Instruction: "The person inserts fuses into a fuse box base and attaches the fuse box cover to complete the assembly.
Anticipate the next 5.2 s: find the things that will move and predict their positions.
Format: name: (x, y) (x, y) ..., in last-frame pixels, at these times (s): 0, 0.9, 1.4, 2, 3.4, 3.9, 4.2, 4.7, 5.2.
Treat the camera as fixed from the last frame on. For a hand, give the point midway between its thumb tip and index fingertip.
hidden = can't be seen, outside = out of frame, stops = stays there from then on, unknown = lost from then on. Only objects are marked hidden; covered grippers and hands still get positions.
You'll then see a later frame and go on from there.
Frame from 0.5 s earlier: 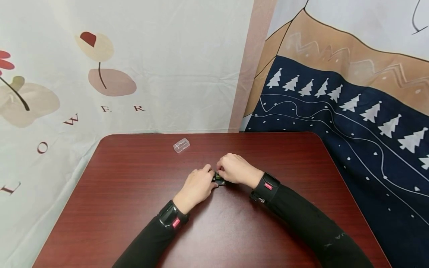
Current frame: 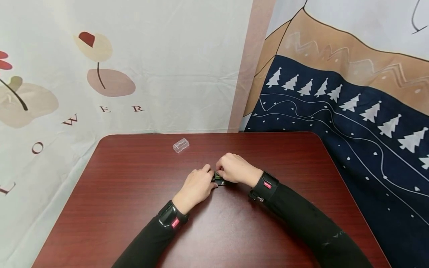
clear plastic fuse box cover: (181, 146) (181, 146) (181, 146) (181, 146) (183, 146) (182, 145) (182, 146) (184, 146) (199, 151)
left hand: (216, 183) (217, 182) (217, 181) (217, 182) (179, 144) (178, 148) (179, 149) (179, 147) (194, 153)
right hand: (221, 174) (227, 164) (230, 175) (233, 181) stops

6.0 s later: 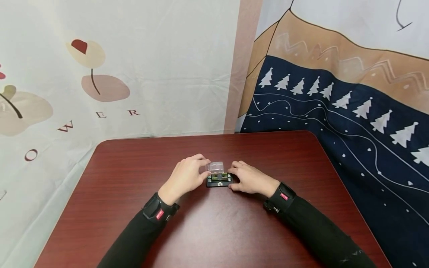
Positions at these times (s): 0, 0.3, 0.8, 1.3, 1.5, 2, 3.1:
clear plastic fuse box cover: (215, 167) (218, 171) (219, 173) (220, 174) stops
left hand: (211, 169) (214, 172) (215, 174) stops

